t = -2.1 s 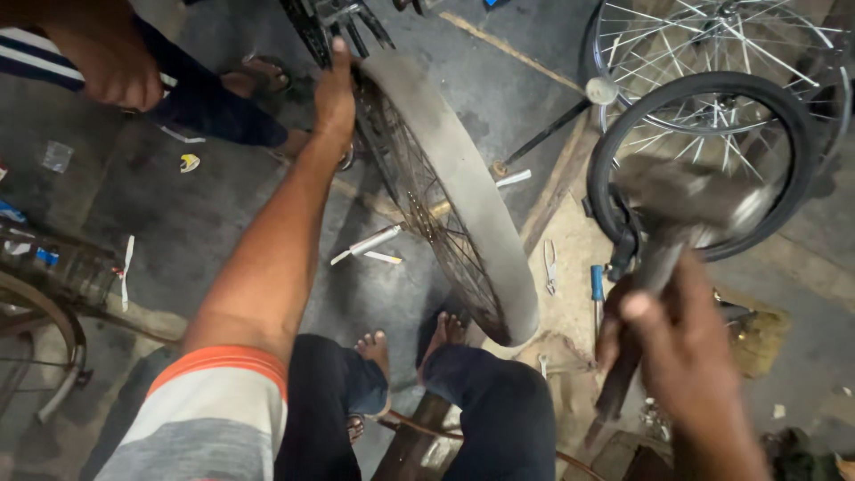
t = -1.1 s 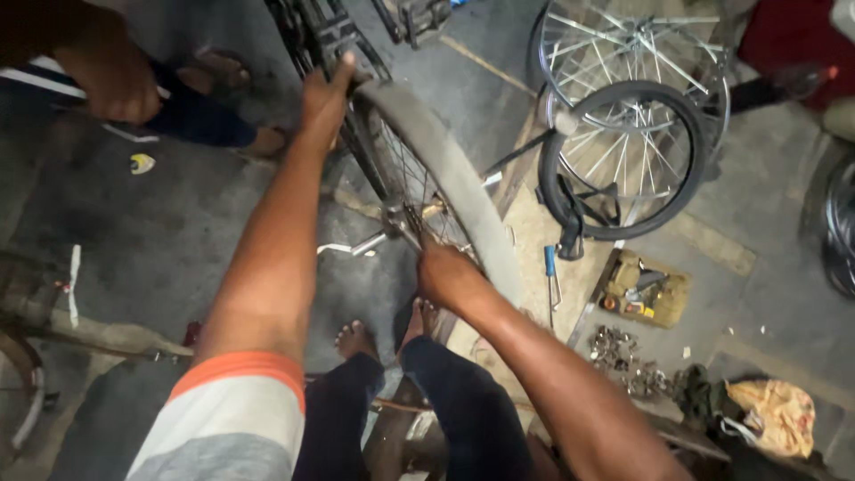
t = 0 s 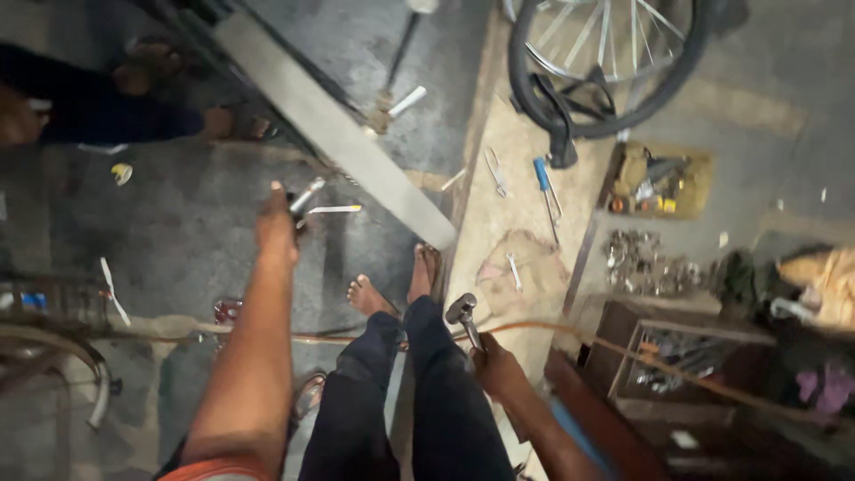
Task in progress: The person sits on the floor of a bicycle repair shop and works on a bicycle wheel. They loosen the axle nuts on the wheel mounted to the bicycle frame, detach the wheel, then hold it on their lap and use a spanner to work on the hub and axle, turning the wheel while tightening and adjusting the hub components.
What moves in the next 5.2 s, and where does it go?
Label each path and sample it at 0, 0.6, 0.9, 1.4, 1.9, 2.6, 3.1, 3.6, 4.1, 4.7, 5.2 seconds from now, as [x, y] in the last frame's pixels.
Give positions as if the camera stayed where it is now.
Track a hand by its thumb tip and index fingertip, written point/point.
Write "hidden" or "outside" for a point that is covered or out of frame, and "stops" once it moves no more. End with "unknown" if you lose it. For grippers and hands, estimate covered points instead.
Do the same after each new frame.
steel hammer: [476, 341] [494, 363] [494, 362] [504, 366] [497, 366] [498, 356] [499, 355] [493, 354] [519, 365] [294, 207] [264, 189]
black bicycle frame: [200, 27] [200, 27] [200, 27] [200, 27] [200, 27] [200, 27] [200, 27] [200, 27] [200, 27] [218, 26] [185, 8]
chrome axle peg: [306, 196] hidden hidden hidden hidden hidden [276, 209] [336, 263] [424, 59] stops
left hand: [274, 185]/[291, 195] [273, 169]/[289, 181] [286, 170]/[289, 180] [283, 182]/[285, 185] [287, 187]/[282, 190] [272, 190]/[287, 194] [266, 197]/[293, 206] [333, 248]/[335, 245] [288, 213]/[278, 210] [210, 56]/[219, 51] [219, 51]/[220, 55]
right hand: [474, 350]/[477, 335] [493, 371]/[493, 370] [494, 369]/[493, 367] [505, 369]/[505, 368] [496, 370]/[498, 368] [500, 364]/[502, 362] [496, 362]/[502, 356] [489, 361]/[496, 355] [516, 373]/[519, 369] [314, 235]/[313, 204] [301, 228]/[300, 193]

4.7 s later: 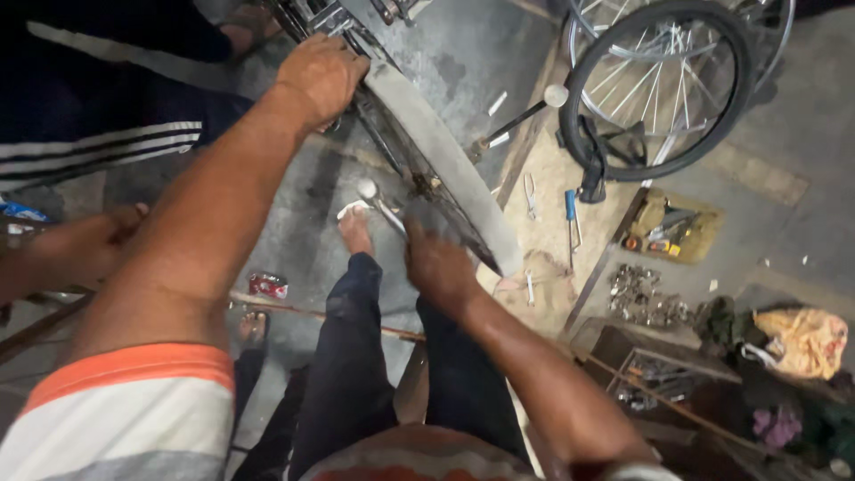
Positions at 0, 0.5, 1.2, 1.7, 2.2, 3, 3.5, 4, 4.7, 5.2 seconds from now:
steel hammer: [398, 224] [372, 203] [418, 213] [616, 209] [526, 72] [519, 132] [546, 111] [515, 124] [505, 122] [506, 124]
bicycle wheel with grey tyre: [434, 171] [429, 166] [441, 166] [447, 165] [447, 166] [438, 181] [449, 161] [435, 178] [426, 194] [427, 190]
black bicycle frame: [321, 27] [297, 8] [303, 5] [279, 2] [305, 30] [312, 23] outside [363, 11] [368, 37] [370, 20]
left hand: [350, 83]/[356, 77] [357, 78]/[354, 79] [357, 82]/[363, 82] [363, 68]/[362, 66] [365, 76]/[378, 59] [370, 83]/[377, 67] outside outside [391, 38]/[366, 55] [395, 34]/[364, 44]
right hand: [413, 252]/[414, 225] [401, 244]/[401, 211] [423, 236]/[432, 219] [609, 222]/[612, 206] [530, 82]/[527, 70] [523, 137]/[523, 135] [541, 122]/[537, 111] [500, 128]/[502, 125] [503, 131]/[506, 124] [510, 134]/[503, 125]

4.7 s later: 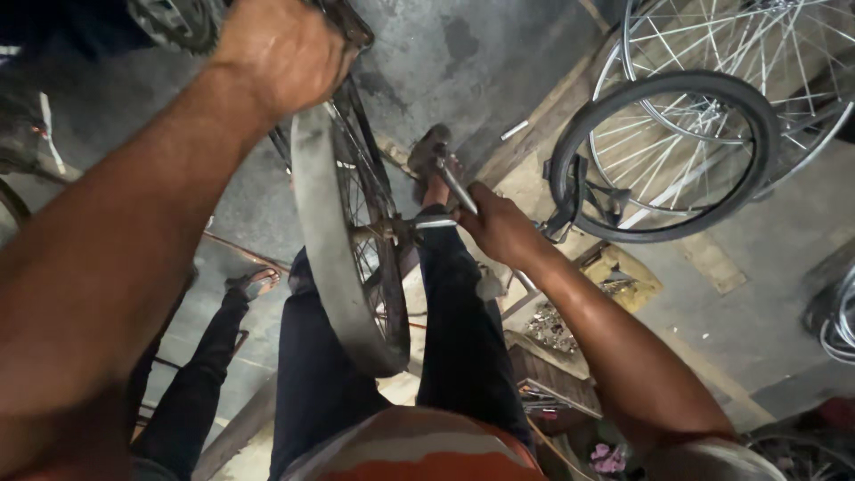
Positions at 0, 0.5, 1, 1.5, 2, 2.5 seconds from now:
steel hammer: [465, 200] [465, 203] [445, 230] [524, 296] [524, 366] [565, 360]
bicycle wheel with grey tyre: [355, 238] [355, 237] [352, 233] [368, 257] stops
black bicycle frame: [314, 47] [316, 32] outside outside stops
left hand: [348, 56]/[309, 67] [354, 54]/[307, 53] [343, 64]/[308, 56] [449, 144]/[450, 124] outside [125, 387]/[110, 381]
right hand: [458, 214]/[467, 201] [463, 222]/[463, 199] [452, 261]/[453, 240] [517, 306]/[526, 296] [516, 375]/[523, 367] [554, 366]/[549, 368]

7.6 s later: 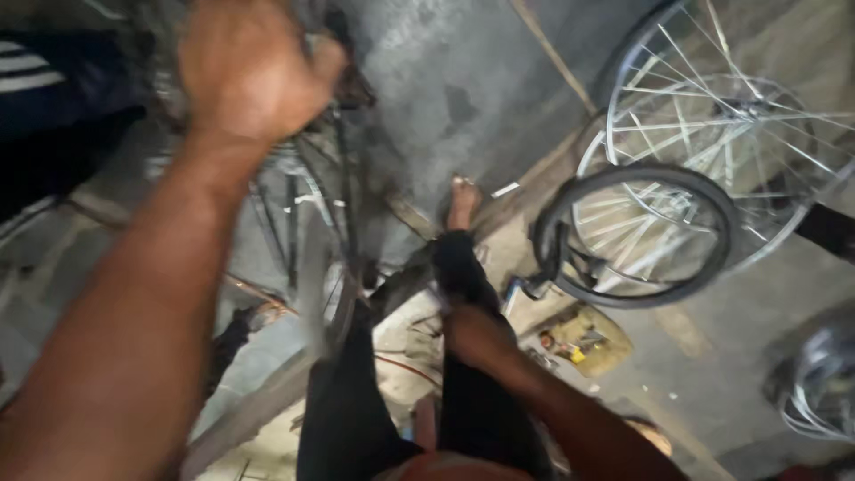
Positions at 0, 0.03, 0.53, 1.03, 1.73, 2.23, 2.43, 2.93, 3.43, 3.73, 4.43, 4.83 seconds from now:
steel hammer: [454, 310] [457, 303] [507, 308] [493, 395] [462, 354] [494, 278] [495, 273] [499, 268] hidden hidden hidden hidden
bicycle wheel with grey tyre: [327, 274] [327, 274] [327, 274] [327, 274] [327, 274] [352, 282] [347, 253] [323, 251] [302, 241] [331, 242] [314, 253] [328, 230]
black bicycle frame: [287, 120] [287, 128] [303, 125] [320, 121] [320, 121] [320, 121] [320, 121] [320, 121] [320, 121] [320, 121] hidden hidden
chrome axle peg: hidden hidden hidden hidden hidden hidden [269, 256] [269, 256] [269, 256] [269, 256] [269, 256] [370, 233]
right hand: [446, 331]/[447, 329] [452, 320]/[452, 318] [499, 317]/[511, 315] [479, 405]/[485, 404] [450, 363]/[453, 357] [479, 288]/[499, 279] [483, 282]/[505, 281] [487, 278]/[507, 276] [510, 284]/[520, 284] [461, 279]/[461, 270] [364, 287]/[356, 279] [368, 237]/[370, 231]

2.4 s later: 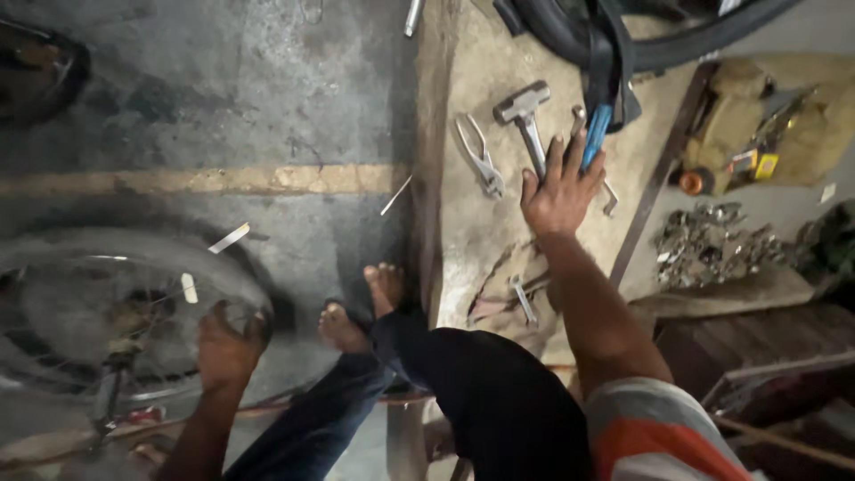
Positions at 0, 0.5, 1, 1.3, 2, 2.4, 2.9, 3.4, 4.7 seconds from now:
bicycle wheel with grey tyre: [127, 318] [106, 344] [188, 328] [230, 296] [237, 327] [240, 280] [242, 271] [259, 331] [238, 330]
chrome axle peg: [107, 394] [107, 394] [107, 394] [107, 394] [107, 394] [277, 235] [287, 224] [294, 268] [282, 305]
black kickstand with round foot: [174, 475] [174, 475] [174, 475] [174, 475] [174, 475] [174, 475] [174, 475] [174, 475] [330, 303]
left hand: [258, 318]/[223, 303] [258, 272]/[215, 279] [294, 310]/[241, 308] [311, 404]/[272, 376] [187, 478]/outside [188, 464]/[170, 450] [203, 447]/[176, 436] [225, 477]/[197, 468] [302, 298]/[292, 298]
right hand: [525, 170]/[557, 136] [528, 161]/[555, 128] [566, 130]/[584, 114] [452, 181]/[430, 162] [305, 331]/[268, 333] [271, 246]/[272, 234] [279, 227]/[297, 219] [294, 283]/[299, 265] [278, 321]/[286, 303]

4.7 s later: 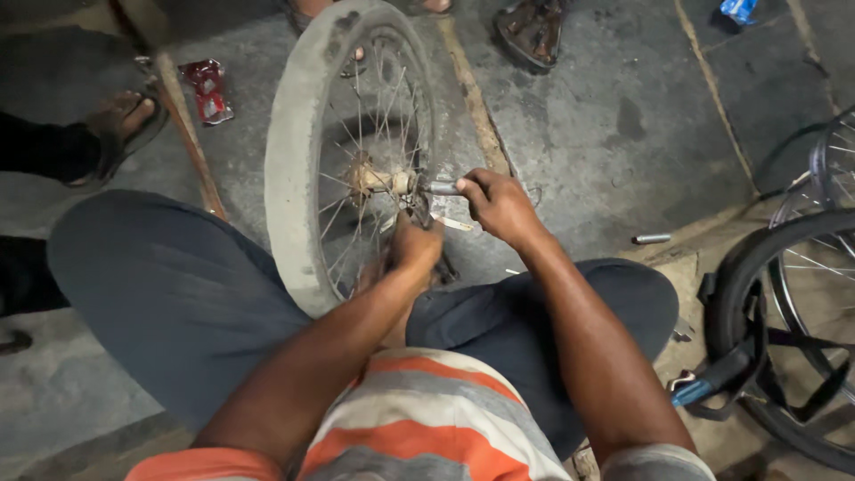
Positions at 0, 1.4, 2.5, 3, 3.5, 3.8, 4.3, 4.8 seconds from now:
black kickstand with round foot: [430, 240] [444, 216] [438, 220] [431, 244] [428, 240] [432, 238] [432, 221] [433, 219]
left hand: [446, 208]/[424, 205] outside [449, 208]/[427, 211] [432, 205]/[422, 208] [433, 220]/[415, 214] [434, 212]/[418, 208] [435, 208]/[427, 212] [436, 198]/[423, 196]
right hand: [459, 181]/[463, 189] [458, 204]/[460, 188] [459, 195]/[461, 196] [413, 184]/[419, 172] [415, 169]/[423, 162] [407, 158]/[419, 153] [406, 147]/[413, 142] [434, 49]/[441, 52]

